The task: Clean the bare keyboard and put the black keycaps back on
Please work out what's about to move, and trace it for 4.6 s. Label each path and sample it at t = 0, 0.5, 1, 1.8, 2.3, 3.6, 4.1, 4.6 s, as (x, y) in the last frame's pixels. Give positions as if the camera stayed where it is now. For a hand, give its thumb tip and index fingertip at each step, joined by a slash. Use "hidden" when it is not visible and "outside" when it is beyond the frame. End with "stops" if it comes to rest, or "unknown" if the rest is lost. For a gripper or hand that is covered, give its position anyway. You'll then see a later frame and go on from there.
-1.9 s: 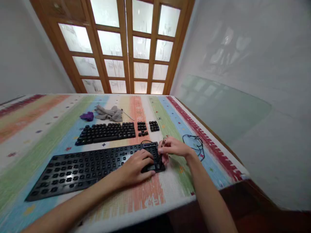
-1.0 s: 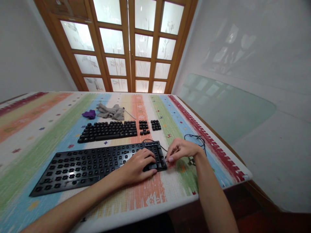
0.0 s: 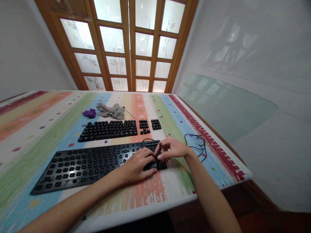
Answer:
wire keycap puller: (160, 149) (159, 147) (162, 141) (161, 136) (160, 137) (179, 124) stops
small black keycap: hidden hidden (154, 152) (152, 142) (151, 141) (158, 131) stops
left hand: (156, 171)/(158, 164) (156, 171)/(157, 166) (156, 165)/(157, 152) (156, 146)/(153, 136) (158, 147)/(153, 137) (158, 134)/(161, 133) (160, 133)/(161, 134) (159, 131)/(161, 130)
right hand: (158, 161)/(154, 157) (157, 154)/(156, 154) (161, 147)/(158, 144) (161, 135)/(159, 134) (162, 136)/(159, 135) (180, 122)/(179, 121) stops

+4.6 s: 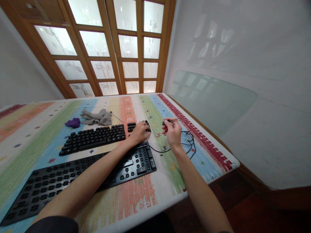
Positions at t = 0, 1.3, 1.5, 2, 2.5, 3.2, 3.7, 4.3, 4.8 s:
wire keycap puller: (165, 123) (164, 123) (164, 123) (158, 127) (144, 149) hidden hidden hidden hidden
wide black keycap: (141, 170) (141, 170) (141, 170) (141, 170) (142, 170) (143, 169) (143, 168) (143, 168) (139, 162)
left hand: (149, 132)/(151, 131) (149, 132)/(150, 132) (149, 133)/(150, 131) (138, 148)/(136, 151) (142, 179)/(139, 170) (139, 174)/(139, 173) (137, 172)/(139, 172) (138, 171)/(139, 172) (136, 163)/(138, 159)
right hand: (165, 120)/(165, 120) (165, 121)/(164, 120) (164, 121)/(164, 121) (159, 122)/(157, 127) (141, 150)/(146, 155) (147, 171)/(149, 168) (148, 170)/(148, 166) (147, 171)/(147, 165) (139, 162)/(137, 157)

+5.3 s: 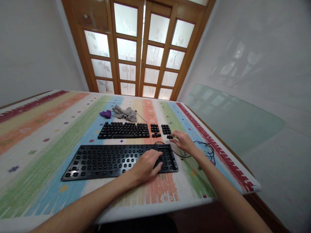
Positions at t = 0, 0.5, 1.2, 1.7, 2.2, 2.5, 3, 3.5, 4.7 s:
wire keycap puller: hidden hidden hidden hidden (174, 133) (178, 136) (181, 142) (181, 144) (176, 143)
right hand: (170, 140)/(169, 138) (167, 139)/(167, 137) (167, 137)/(166, 136) (169, 137)/(167, 135) (171, 135)/(171, 135) (174, 138)/(175, 141) (178, 137)/(177, 143) (178, 139)/(180, 142) (174, 136)/(174, 142)

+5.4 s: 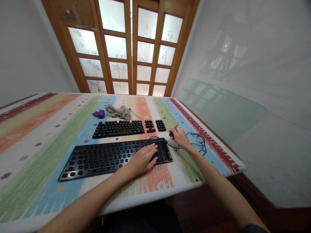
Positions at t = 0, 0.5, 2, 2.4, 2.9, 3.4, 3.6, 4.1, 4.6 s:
wire keycap puller: (172, 134) (172, 132) (172, 133) (164, 135) (166, 134) (172, 119) (171, 118) stops
black keycap: (165, 142) (164, 140) (164, 138) (159, 137) (160, 137) (167, 122) (166, 121) stops
left hand: (157, 158)/(159, 153) (165, 145)/(163, 135) (160, 138)/(158, 130) (158, 141)/(158, 130) (159, 141)/(157, 131) (159, 145)/(161, 141) stops
right hand: (171, 128)/(170, 133) (173, 126)/(171, 130) (172, 125)/(170, 132) (157, 138)/(163, 142) (161, 137)/(165, 140) (167, 122)/(170, 126) (166, 121)/(170, 124) (166, 121)/(167, 122) (167, 123)/(165, 122)

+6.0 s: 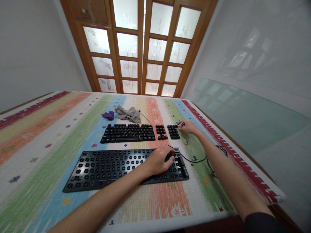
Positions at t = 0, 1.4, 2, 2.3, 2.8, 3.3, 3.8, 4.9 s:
wire keycap puller: (181, 124) hidden (178, 157) (189, 140) (187, 129) (185, 128) stops
long black keycap: (181, 161) (177, 159) (176, 159) (185, 143) (182, 133) (180, 132) stops
left hand: (173, 158)/(176, 155) (172, 163)/(175, 160) stops

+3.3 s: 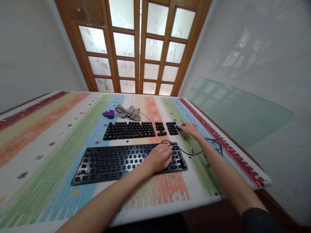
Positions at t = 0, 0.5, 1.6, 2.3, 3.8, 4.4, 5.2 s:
wire keycap puller: (183, 124) (182, 123) (181, 123) (181, 123) (183, 158) stops
right hand: (179, 126)/(180, 130) (178, 126)/(178, 130) (177, 125)/(178, 128) (178, 125)/(178, 128) (180, 161)/(185, 165) stops

